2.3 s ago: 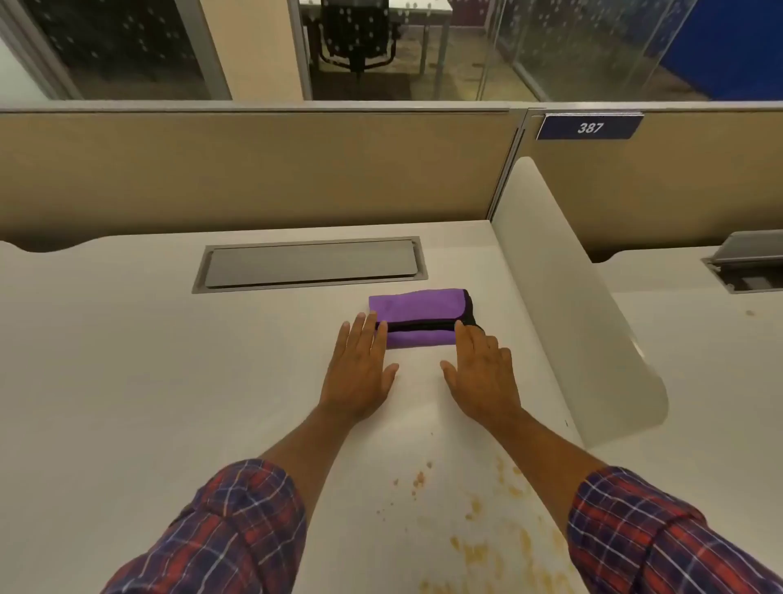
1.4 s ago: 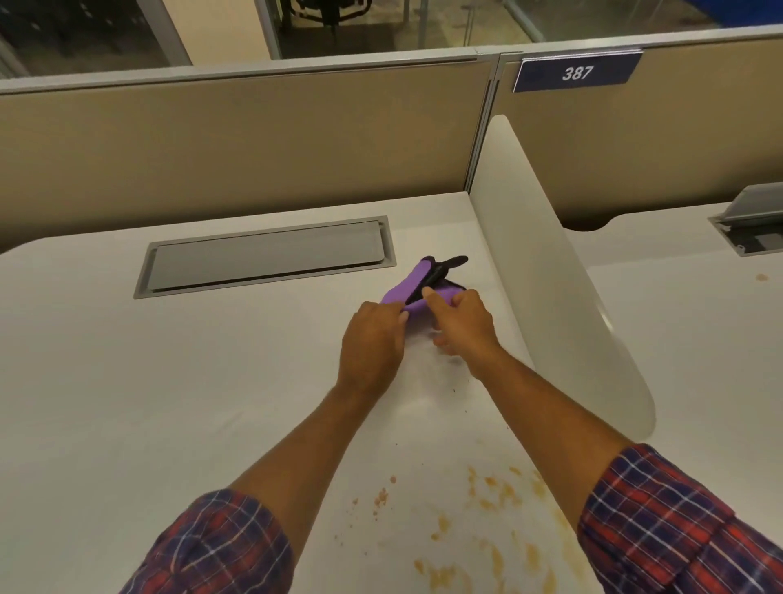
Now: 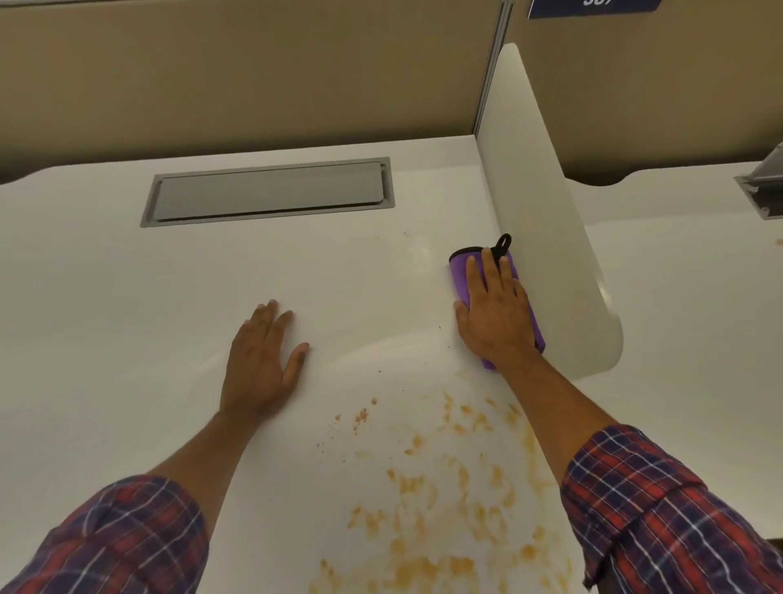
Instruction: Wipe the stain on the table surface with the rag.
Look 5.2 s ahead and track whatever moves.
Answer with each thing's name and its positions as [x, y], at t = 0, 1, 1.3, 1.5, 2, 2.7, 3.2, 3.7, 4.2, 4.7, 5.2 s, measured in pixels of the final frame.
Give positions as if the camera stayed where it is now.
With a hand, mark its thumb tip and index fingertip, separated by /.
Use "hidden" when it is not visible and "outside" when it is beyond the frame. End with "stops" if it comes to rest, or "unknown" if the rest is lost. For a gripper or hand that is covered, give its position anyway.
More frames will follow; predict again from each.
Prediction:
purple rag with black trim: [495, 304] [471, 333] [374, 377] [430, 348] [324, 429] [296, 452] [213, 576] outside outside [390, 466] [507, 376]
left hand: [300, 345]/[283, 316] [300, 345]/[284, 317] [289, 352]/[276, 321] [239, 390]/[223, 358] [229, 411]/[215, 375] [216, 421]/[218, 381] [193, 422]/[210, 392] [206, 427]/[215, 390] [212, 420]/[213, 384] [248, 431]/[231, 386] [302, 442]/[275, 396]
right hand: [461, 306]/[479, 266] [440, 339]/[448, 293] [368, 396]/[354, 346] [411, 352]/[427, 308] [322, 441]/[306, 392] [285, 468]/[279, 417] outside/[187, 536] outside outside [405, 449]/[387, 428] [510, 373]/[491, 325]

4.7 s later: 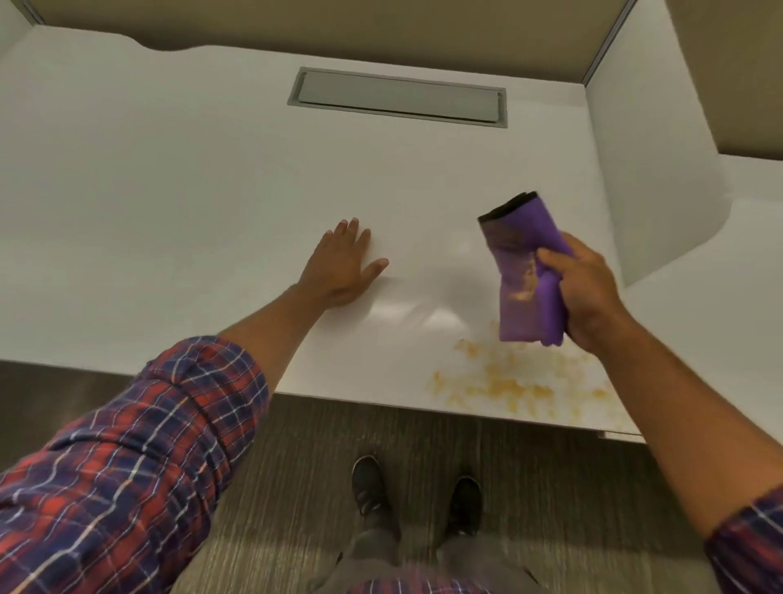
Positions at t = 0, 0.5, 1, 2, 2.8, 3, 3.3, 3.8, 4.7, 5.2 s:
purple rag with black trim: [526, 269] [598, 260] [583, 263] [597, 298] [592, 312] [579, 311] [536, 325] [508, 333] [509, 332] [421, 388]
left hand: [380, 261]/[360, 234] [419, 281]/[394, 249] [418, 279]/[396, 248] [417, 280]/[397, 251] [418, 279]/[395, 249] [418, 280]/[395, 250] [418, 280]/[395, 251] [423, 281]/[396, 250] [385, 309]/[368, 271] [373, 303]/[369, 271]
right hand: [538, 261]/[528, 242] [603, 258]/[592, 218] [570, 278]/[560, 244] [583, 310]/[596, 274] [575, 301]/[585, 265] [564, 299]/[572, 264] [535, 318]/[539, 275] [493, 332]/[497, 284] [500, 324]/[517, 284] [401, 392]/[400, 339]

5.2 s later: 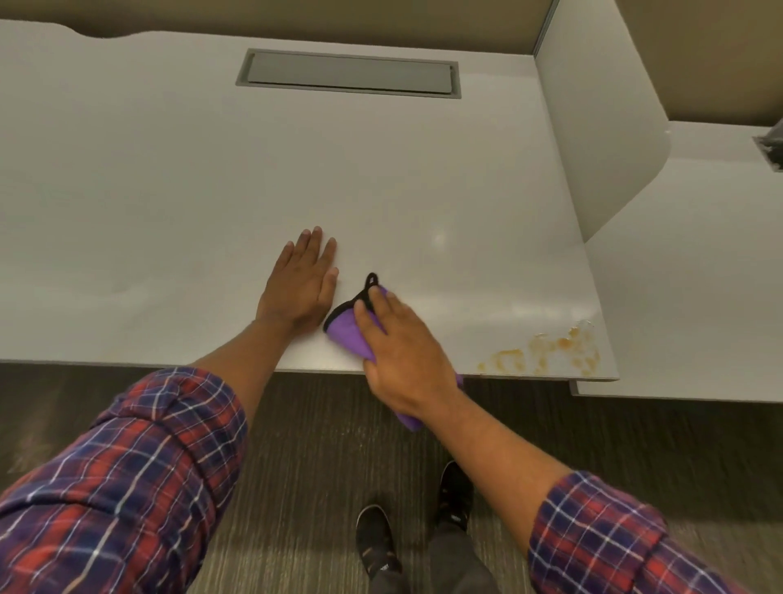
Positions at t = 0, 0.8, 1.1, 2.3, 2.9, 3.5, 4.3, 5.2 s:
purple rag with black trim: [385, 349] [436, 290] [405, 303] [573, 274] [562, 269] [566, 318] [524, 354] [443, 376]
left hand: [331, 269]/[327, 240] [280, 283]/[280, 253] [279, 281]/[281, 251] [380, 275]/[361, 240] [452, 287]/[437, 251] [451, 287]/[438, 252] [419, 288]/[404, 252] [367, 286]/[366, 255]
right hand: [364, 355]/[360, 301] [419, 282]/[429, 243] [384, 300]/[389, 259] [590, 254]/[579, 228] [552, 278]/[536, 240] [558, 326]/[545, 279] [493, 345]/[498, 297] [455, 344]/[436, 335]

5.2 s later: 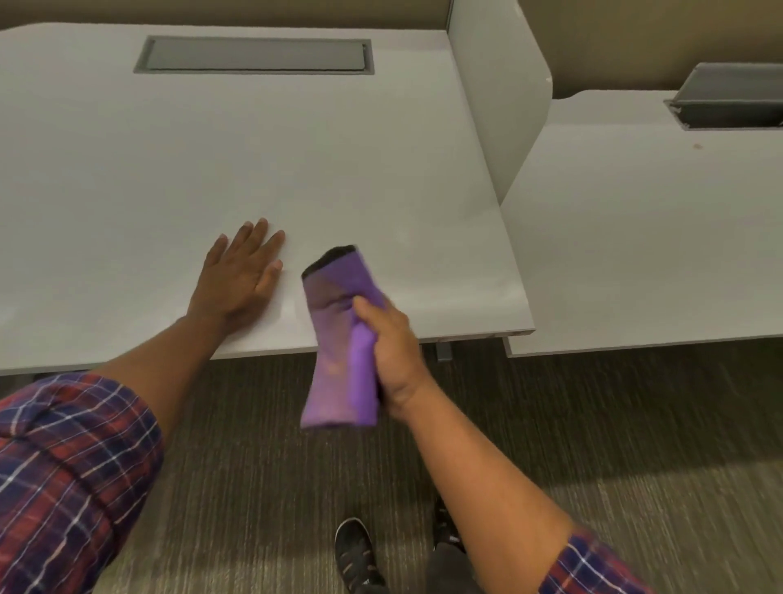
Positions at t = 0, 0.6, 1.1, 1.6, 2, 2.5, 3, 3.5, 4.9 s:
purple rag with black trim: [343, 339] [483, 265] [415, 283] [483, 206] [451, 217] [440, 187] [365, 234] [324, 263] [230, 401]
left hand: [274, 262]/[276, 233] [273, 263]/[276, 234] [275, 265]/[277, 234] [275, 265]/[276, 233] [274, 264]/[277, 231] [274, 264]/[275, 231] [277, 264]/[276, 232] [155, 267]/[164, 240] [152, 266]/[144, 237]
right hand: [349, 304]/[334, 299] [474, 243]/[484, 215] [390, 287]/[383, 240] [492, 183]/[504, 153] [443, 212]/[451, 177] [422, 184]/[428, 149] [344, 232]/[342, 194] [296, 257]/[300, 214] [211, 369]/[192, 331]

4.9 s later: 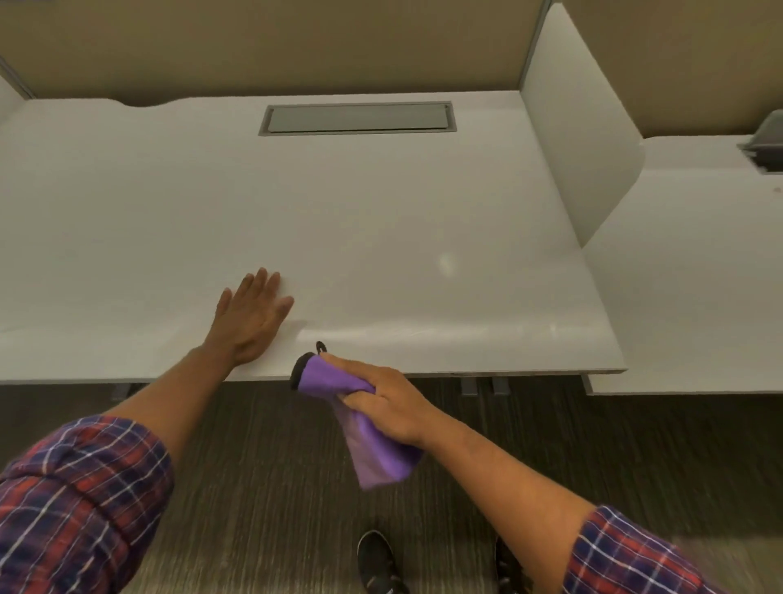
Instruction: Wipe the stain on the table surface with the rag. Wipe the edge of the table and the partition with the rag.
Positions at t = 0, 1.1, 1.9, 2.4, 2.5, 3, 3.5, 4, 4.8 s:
purple rag with black trim: [361, 416] [679, 317] [603, 296] [598, 316] [606, 320] [609, 320] [602, 303] [614, 338] [637, 373]
left hand: [290, 298]/[274, 272] [590, 278]/[564, 246] [577, 284]/[567, 254] stops
right hand: [347, 388]/[329, 354] [689, 291]/[678, 279] [610, 274]/[611, 251] [596, 299]/[596, 265] [603, 302]/[602, 268] [606, 304]/[609, 267] [612, 289]/[608, 258] [624, 319]/[612, 281] [634, 350]/[635, 309]

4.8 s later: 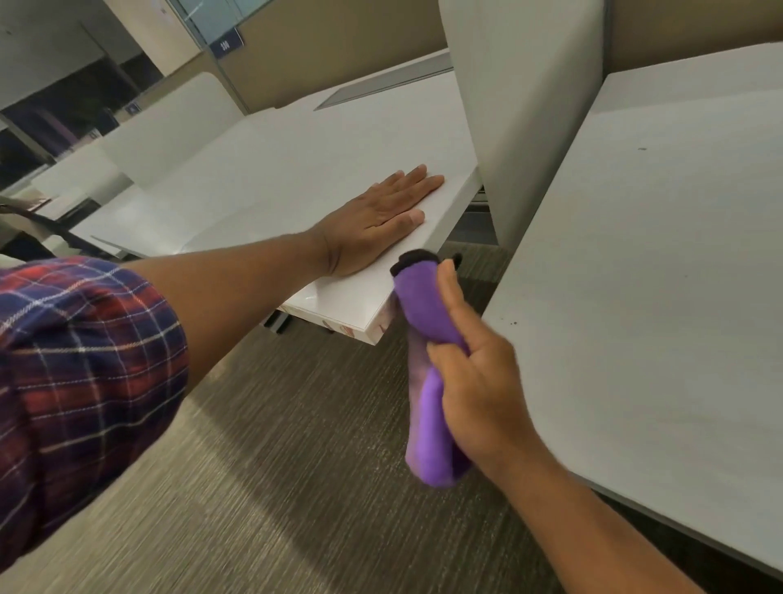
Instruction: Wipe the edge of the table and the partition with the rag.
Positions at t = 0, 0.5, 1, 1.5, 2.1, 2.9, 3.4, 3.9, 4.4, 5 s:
purple rag with black trim: [432, 367] [437, 306] [410, 419] [386, 370] [418, 349] [386, 384] [335, 441] [340, 424] [308, 415] [292, 353]
left hand: [418, 214]/[435, 179] [417, 215]/[435, 180] [418, 215]/[434, 180] [421, 216]/[436, 180] [420, 213]/[435, 180] [417, 210]/[432, 177] [410, 212]/[429, 176] [406, 212]/[431, 178] [387, 233]/[417, 192] [316, 229]/[361, 191]
right hand: [445, 326]/[460, 250] [451, 292]/[454, 230] [438, 368]/[432, 301] [402, 340]/[405, 273] [427, 321]/[444, 254] [394, 353]/[420, 286] [351, 412]/[374, 345] [353, 403]/[400, 364] [314, 401]/[360, 369] [287, 338]/[328, 324]

